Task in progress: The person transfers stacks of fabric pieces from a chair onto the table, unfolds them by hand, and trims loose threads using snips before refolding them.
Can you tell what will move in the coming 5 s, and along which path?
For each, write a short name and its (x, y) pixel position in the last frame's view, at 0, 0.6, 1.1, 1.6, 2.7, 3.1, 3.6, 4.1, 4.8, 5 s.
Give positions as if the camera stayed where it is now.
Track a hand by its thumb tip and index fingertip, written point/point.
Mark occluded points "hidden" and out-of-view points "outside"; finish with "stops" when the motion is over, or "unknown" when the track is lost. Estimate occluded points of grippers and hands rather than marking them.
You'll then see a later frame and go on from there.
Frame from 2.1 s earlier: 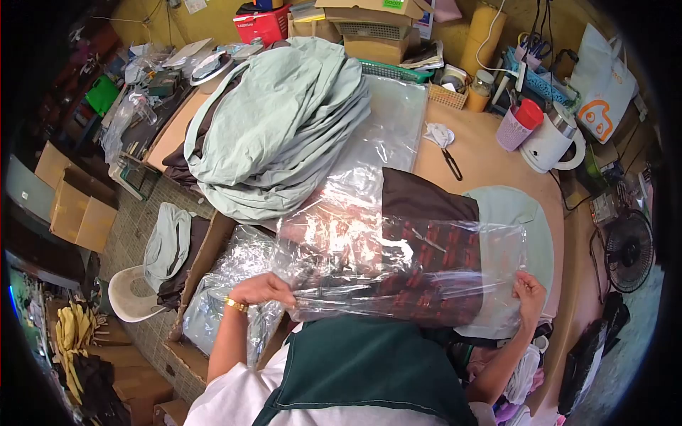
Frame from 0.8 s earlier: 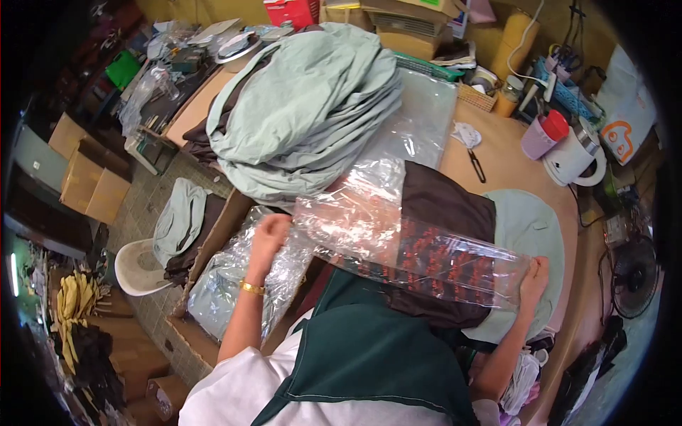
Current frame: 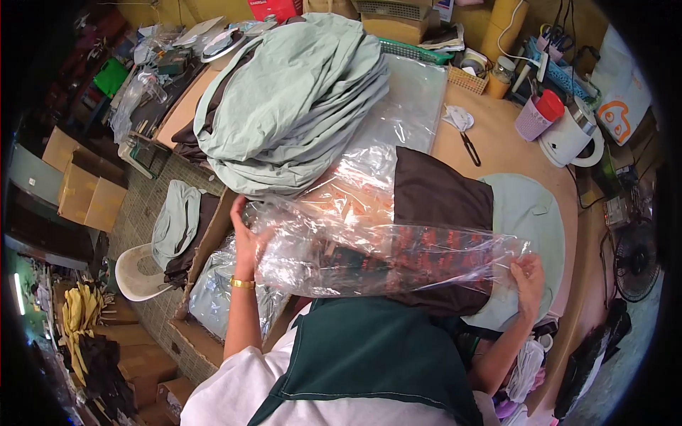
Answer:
clear plastic bag with red print: (389, 256) (417, 243) (441, 224) (495, 247) (385, 187) (393, 210) (432, 235) (406, 227) (401, 244) (404, 251)
left hand: (277, 224)/(244, 195) (296, 232)/(289, 203) (266, 171)/(260, 155) (452, 273)/(463, 228) (394, 292)/(404, 266) (367, 224)/(372, 188) (399, 218)/(390, 154) (393, 242)/(386, 245) (385, 253)/(396, 250) (393, 252)/(404, 255)
right hand: (509, 267)/(516, 253) (539, 266)/(542, 255) (548, 275)/(551, 268) (574, 278)/(580, 239) (415, 223)/(412, 192) (418, 263)/(420, 202) (462, 240)/(489, 203) (424, 243)/(446, 217) (392, 280)/(386, 271) (401, 280)/(399, 273)

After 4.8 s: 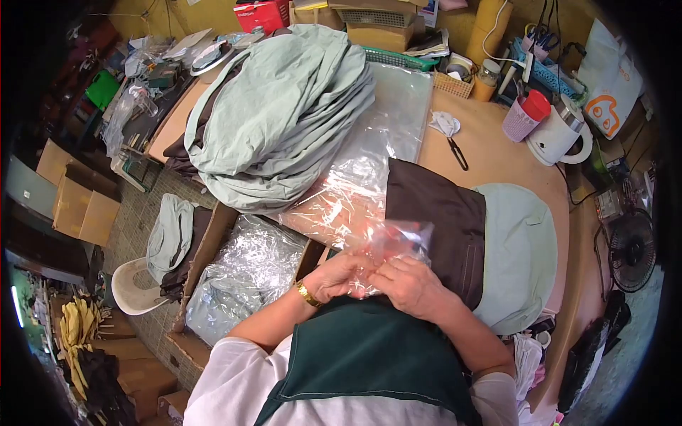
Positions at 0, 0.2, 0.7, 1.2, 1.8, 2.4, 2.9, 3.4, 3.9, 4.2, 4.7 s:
clear plastic bag with red print: (390, 251) (393, 259) (388, 273) (414, 187) (385, 43) (377, 41) stops
brown and pale green fabric piece: (469, 245) (469, 245) (469, 245) (469, 245) (469, 245) (469, 245) (469, 245) (460, 223) (457, 224) (468, 214) (471, 199)
black thread snips: (458, 153) (458, 153) (458, 153) (458, 153) (458, 153) (458, 153) (491, 134) (491, 190) (497, 225) (474, 229) (420, 237)
left hand: (375, 261)/(386, 258) (383, 260)/(394, 262) (395, 285)/(396, 241) (389, 168)/(388, 169) (380, 32)/(377, 33) (395, 43)/(388, 35) (372, 280)/(369, 267) (385, 237)/(380, 240) (379, 242)/(375, 249) (400, 280)/(393, 259) (390, 264)/(390, 264)
right hand: (383, 288)/(376, 279) (392, 287)/(389, 280) (393, 276)/(413, 271) (433, 240)/(443, 202) (475, 238)/(485, 228) (473, 171)/(479, 160) (488, 138)/(489, 140) (485, 193)/(497, 197) (490, 221)/(497, 226) (447, 240)/(443, 225) (408, 235)/(416, 234)

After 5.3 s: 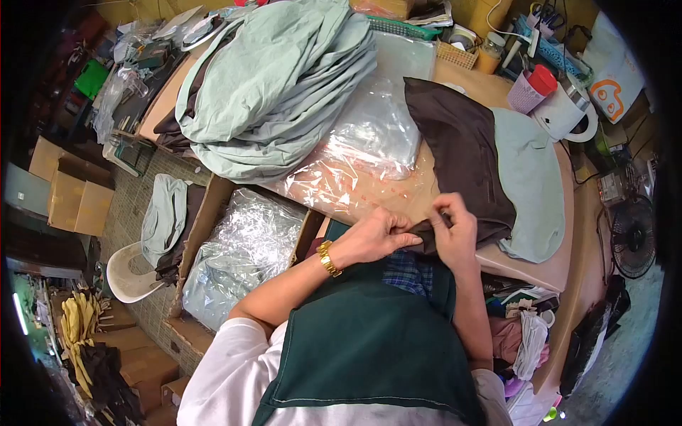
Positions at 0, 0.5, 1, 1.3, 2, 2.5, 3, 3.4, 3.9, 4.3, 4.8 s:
brown and pale green fabric piece: (482, 170) (486, 178) (486, 190) (496, 189) (486, 217) (481, 219) (476, 218) (480, 226) (481, 234) (478, 222) (487, 213)
black thread snips: (444, 217) (481, 216) hidden hidden hidden hidden hidden hidden hidden hidden hidden
small crumpled white cloth: (452, 92) (452, 92) (452, 92) (452, 92) (452, 92) (452, 84) (453, 77) stops
left hand: (415, 243)/(403, 242) (390, 229)/(394, 241) (409, 206)/(416, 193) (378, 234)/(378, 221) outside (430, 255)/(450, 221) (455, 129)/(434, 102) (387, 127)/(389, 127) (462, 130)/(470, 125) (429, 184)/(426, 180) (385, 159)/(388, 169)
right hand: (425, 213)/(436, 205) (471, 214)/(478, 205) (485, 203)/(487, 189) (484, 195)/(487, 170) (474, 213)/(477, 197) (445, 107)/(439, 98) (473, 154)/(481, 152) (504, 192)/(506, 197) (499, 205)/(502, 207) (503, 200)/(508, 179) (511, 210)/(513, 187)

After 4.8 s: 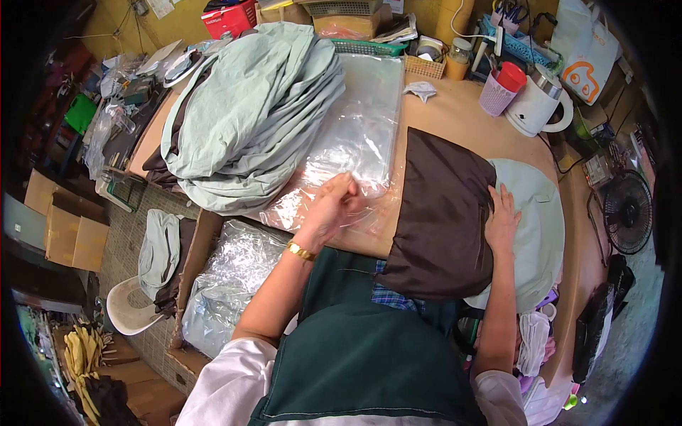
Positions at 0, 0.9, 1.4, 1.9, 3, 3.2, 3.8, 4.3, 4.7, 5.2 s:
black thread snips: hidden (429, 221) (413, 229) (419, 228) (433, 229) (425, 239) (453, 223) (456, 204) (417, 236) (413, 234)
left hand: (356, 179)/(361, 189) (383, 218)/(393, 230) (388, 223)/(396, 237) (393, 227)/(399, 242) (383, 217)/(398, 227) (383, 215)/(400, 225) (389, 194)/(392, 212) (399, 228)/(394, 240) (392, 225)/(390, 239) (394, 225)/(390, 238)
right hand: (493, 211)/(492, 188) (428, 233)/(435, 212) (418, 239)/(427, 232) (422, 238)/(433, 236) (430, 236)/(436, 222) (425, 247)/(431, 230) (444, 220)/(452, 212) (446, 206)/(453, 195) (417, 242)/(423, 230) (410, 239)/(419, 226)

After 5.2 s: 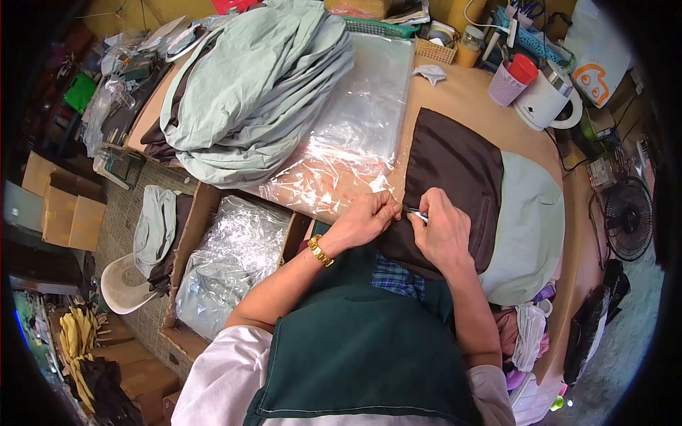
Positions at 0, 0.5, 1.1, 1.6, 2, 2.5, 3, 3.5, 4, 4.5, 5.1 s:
brown and pale green fabric piece: (482, 204) (481, 206) (480, 204) (486, 176) (488, 172) stops
black thread snips: (419, 215) (419, 218) (478, 181) (507, 161) (456, 190) (454, 191) (475, 180) (473, 181) (460, 178) (462, 192) (433, 216)
left hand: (398, 204)/(393, 218) (393, 203)/(388, 216) (386, 225)/(380, 218) (389, 216)/(378, 210) (431, 208)/(423, 203) (427, 200)/(425, 200) (402, 221)/(394, 232) (438, 219)/(420, 221) (404, 213)/(403, 213) (408, 204)/(416, 212) (413, 207)/(421, 215)
right hand: (415, 220)/(426, 206) (414, 222)/(427, 210) (482, 219)/(500, 205) (499, 163)/(509, 150) (451, 187)/(460, 186) (452, 181)/(461, 183) (470, 166)/(470, 174) (469, 166)/(469, 174) (452, 163)/(458, 172) (452, 187)/(460, 179) (433, 225)/(440, 213)

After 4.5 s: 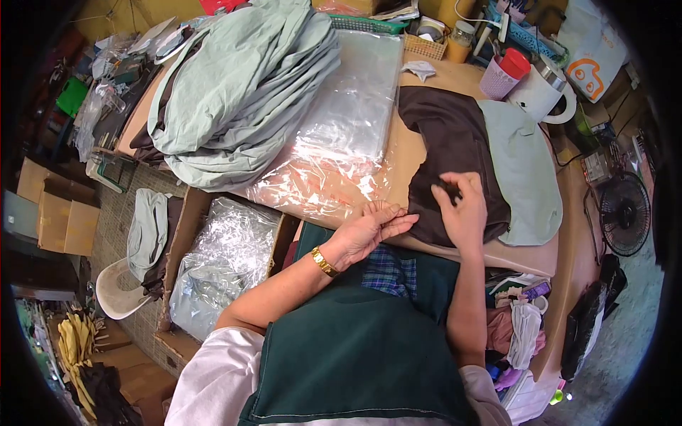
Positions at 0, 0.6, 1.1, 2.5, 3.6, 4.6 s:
black thread snips: (452, 191) (421, 216) (421, 214) (459, 192) (419, 222) (461, 188)
left hand: (396, 204)/(404, 212) (400, 207)/(410, 214) (403, 210)/(409, 219) (402, 211)/(410, 219) (402, 212)/(407, 223) (396, 233)/(388, 245)
right hand: (441, 185)/(450, 178) (422, 225)/(428, 213) (422, 221)/(429, 211) (451, 191)/(459, 181) (422, 231)/(433, 222) (449, 186)/(464, 178)

